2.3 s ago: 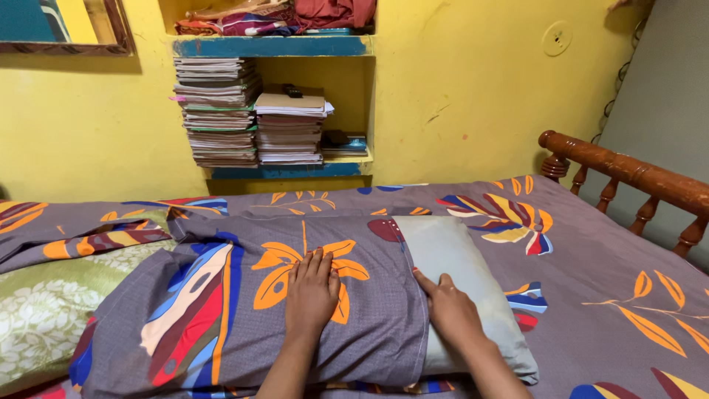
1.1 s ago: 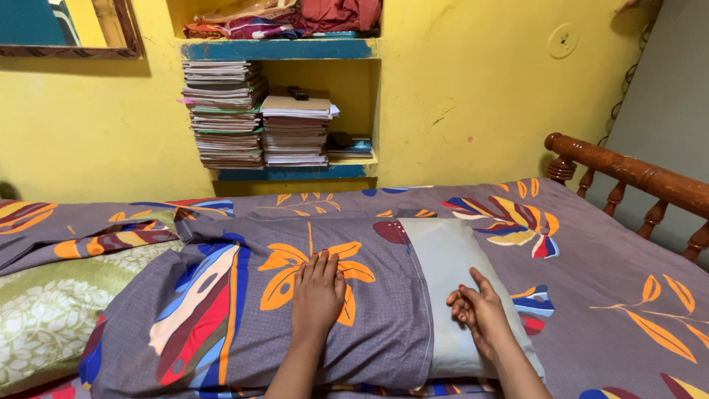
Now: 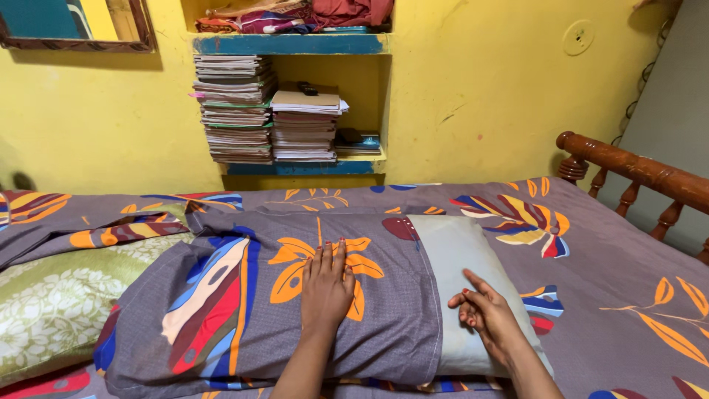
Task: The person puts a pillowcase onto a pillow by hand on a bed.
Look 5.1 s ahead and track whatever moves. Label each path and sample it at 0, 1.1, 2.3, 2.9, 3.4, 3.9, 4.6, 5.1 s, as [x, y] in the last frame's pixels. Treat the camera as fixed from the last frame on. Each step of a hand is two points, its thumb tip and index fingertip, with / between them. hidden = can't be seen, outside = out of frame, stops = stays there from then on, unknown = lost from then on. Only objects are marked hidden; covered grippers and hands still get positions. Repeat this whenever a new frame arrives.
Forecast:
pale grey-blue pillow: [456, 277] [456, 277] [456, 277] [456, 277] [456, 277] [456, 277] [493, 314] [494, 297]
left hand: [347, 268]/[340, 240] [349, 268]/[339, 246] [349, 266]/[340, 245] [348, 267]/[342, 246] [347, 266]/[341, 245] [339, 282]/[332, 259] [385, 351]/[355, 327] [352, 306]/[347, 299]
right hand: [469, 292]/[465, 273] [446, 295]/[436, 278] [507, 301]/[520, 328] [479, 268]/[497, 259] [434, 292]/[458, 262] [467, 293]/[497, 275] [514, 367]/[528, 345] [516, 306]/[527, 316]

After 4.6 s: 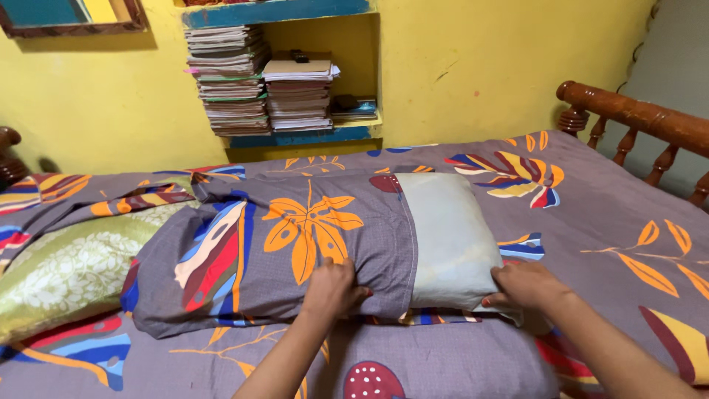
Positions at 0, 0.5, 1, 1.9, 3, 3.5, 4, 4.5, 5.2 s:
pale grey-blue pillow: [449, 244] [444, 227] [462, 197] [461, 189] [497, 227] [518, 233] [503, 225] [504, 223] [449, 112]
purple floral pillowcase: [282, 253] [276, 243] [280, 192] [281, 191] [312, 174] [342, 183] [332, 177] [347, 189] [334, 215]
left hand: [372, 293]/[345, 274] [340, 255]/[336, 249] [363, 235]/[368, 219] [383, 151]/[382, 145] [410, 139]/[406, 123] [451, 136]/[449, 134] [430, 140]/[427, 117] [311, 128]/[316, 123] [317, 131]/[318, 128]
right hand: [491, 303]/[505, 285] [491, 248]/[502, 257] [512, 158]/[505, 172] [502, 121]/[501, 141] [474, 150]/[474, 153] [542, 134]/[536, 135] [526, 134]/[519, 135] [522, 133]/[517, 139] [487, 116]/[520, 92]

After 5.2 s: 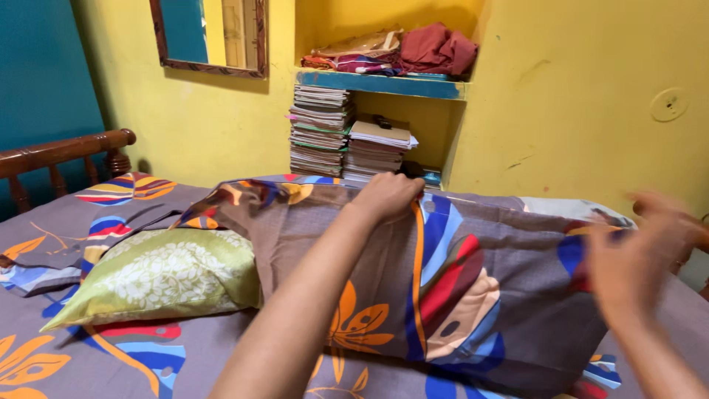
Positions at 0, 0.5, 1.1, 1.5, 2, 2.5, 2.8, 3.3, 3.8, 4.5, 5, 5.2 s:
pale grey-blue pillow: [565, 211] [568, 209] [569, 217] [577, 211] [567, 211] [551, 206] [561, 207] [641, 230] [623, 216] [575, 208] [610, 215] [624, 222]
purple floral pillowcase: [415, 277] [409, 269] [392, 266] [398, 271] [396, 276] [400, 278] [398, 274] [404, 277] [388, 278] [394, 276] [390, 274] [381, 272]
left hand: [413, 195]/[414, 192] [312, 205]/[300, 172] [156, 138]/[163, 138] [263, 118]/[269, 118] [410, 207]/[382, 192] [405, 185]/[383, 185] [402, 185]/[381, 183] [396, 180]/[381, 189] [389, 179]/[377, 192] [378, 182]/[378, 189] stops
right hand: [596, 220]/[636, 205] [442, 214]/[457, 199] [446, 212]/[459, 207] [445, 208]/[457, 207] [437, 212]/[451, 208] [556, 221]/[578, 218] [592, 207]/[620, 215] [550, 185]/[559, 194] [486, 201]/[496, 172] [622, 220]/[644, 225] [486, 204]/[477, 197] [519, 208]/[503, 204]

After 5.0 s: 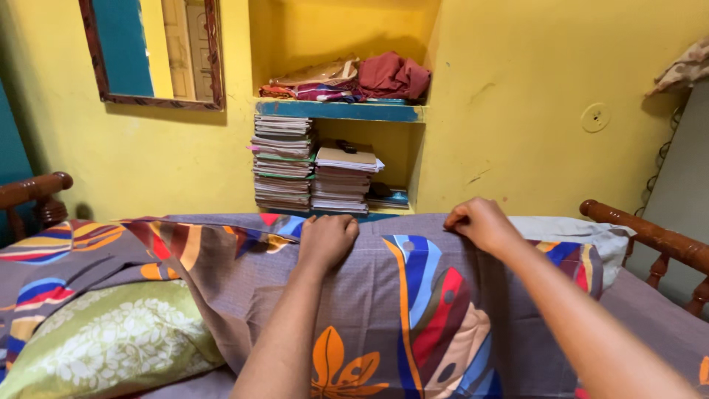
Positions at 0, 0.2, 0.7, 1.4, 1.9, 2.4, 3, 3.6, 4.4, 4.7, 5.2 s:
pale grey-blue pillow: [571, 233] [585, 238] [587, 241] [552, 243] [535, 232] [570, 234] [557, 235] [603, 249] [552, 264] [570, 238] [481, 311]
purple floral pillowcase: [371, 310] [362, 310] [365, 314] [358, 315] [371, 312] [367, 318] [363, 309] [369, 321] [371, 293] [387, 191] [354, 302]
left hand: [352, 222]/[351, 229] [351, 221]/[350, 229] [353, 221]/[351, 229] [348, 222]/[346, 229] [357, 221]/[355, 226] [355, 220]/[357, 222] [347, 217]/[346, 221] [357, 304]/[357, 224] [367, 275]/[365, 218] [366, 173]/[378, 154] [328, 291]/[320, 276]
right hand: [456, 229]/[447, 223] [486, 230]/[471, 227] [482, 253]/[473, 238] [368, 262]/[368, 235] [567, 242]/[586, 249] [348, 252]/[357, 219] [469, 233]/[483, 223] [495, 251]/[506, 230] [546, 299]/[563, 254] [576, 264]/[587, 232] [561, 328]/[569, 317]

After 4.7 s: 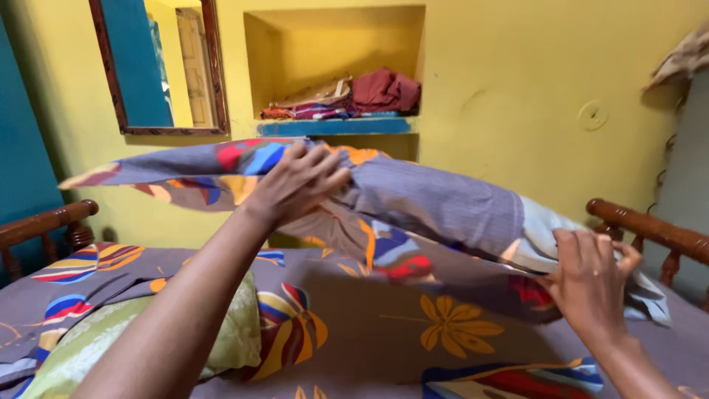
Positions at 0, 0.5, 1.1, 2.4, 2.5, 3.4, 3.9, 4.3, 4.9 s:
pale grey-blue pillow: [541, 238] [470, 318] [470, 318] [470, 318] [470, 318] [489, 334] [504, 342] [498, 342] [504, 347]
purple floral pillowcase: [360, 205] [340, 316] [336, 314] [335, 315] [326, 314] [327, 309] [311, 312] [312, 309] [308, 314]
left hand: [332, 191]/[339, 172] [314, 307]/[306, 292] [445, 327]/[425, 319] [438, 293]/[417, 288] [416, 285]/[398, 279] outside [458, 336]/[455, 322] [469, 252]/[472, 245] [468, 252]/[444, 218]
right hand: [551, 264]/[557, 232] [548, 331]/[557, 319] [540, 371]/[550, 375] [539, 332]/[552, 307] [561, 326]/[574, 303] [495, 284]/[507, 257] [503, 275]/[545, 245] [500, 278]/[545, 253] [499, 267]/[533, 252]

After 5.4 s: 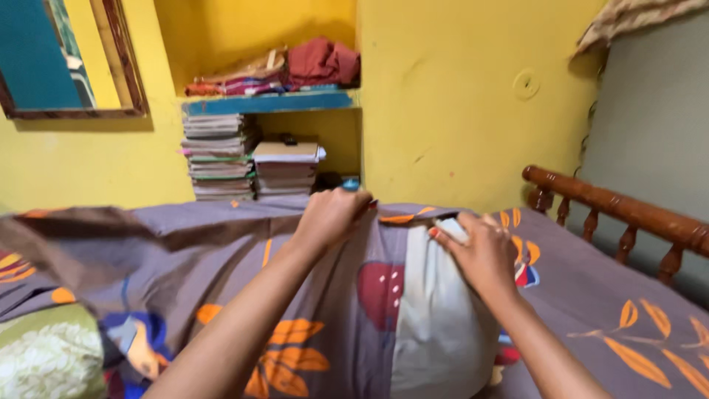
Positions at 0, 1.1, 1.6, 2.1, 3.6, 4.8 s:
pale grey-blue pillow: [443, 316] [456, 304] [460, 292] [464, 283] [421, 299] [427, 323]
purple floral pillowcase: [249, 305] [281, 315] [306, 286] [285, 293] [230, 297] [285, 313]
left hand: [365, 208]/[365, 205] [152, 255]/[144, 198] [57, 150]/[55, 151] outside [376, 177]/[379, 172] [373, 342]/[372, 343]

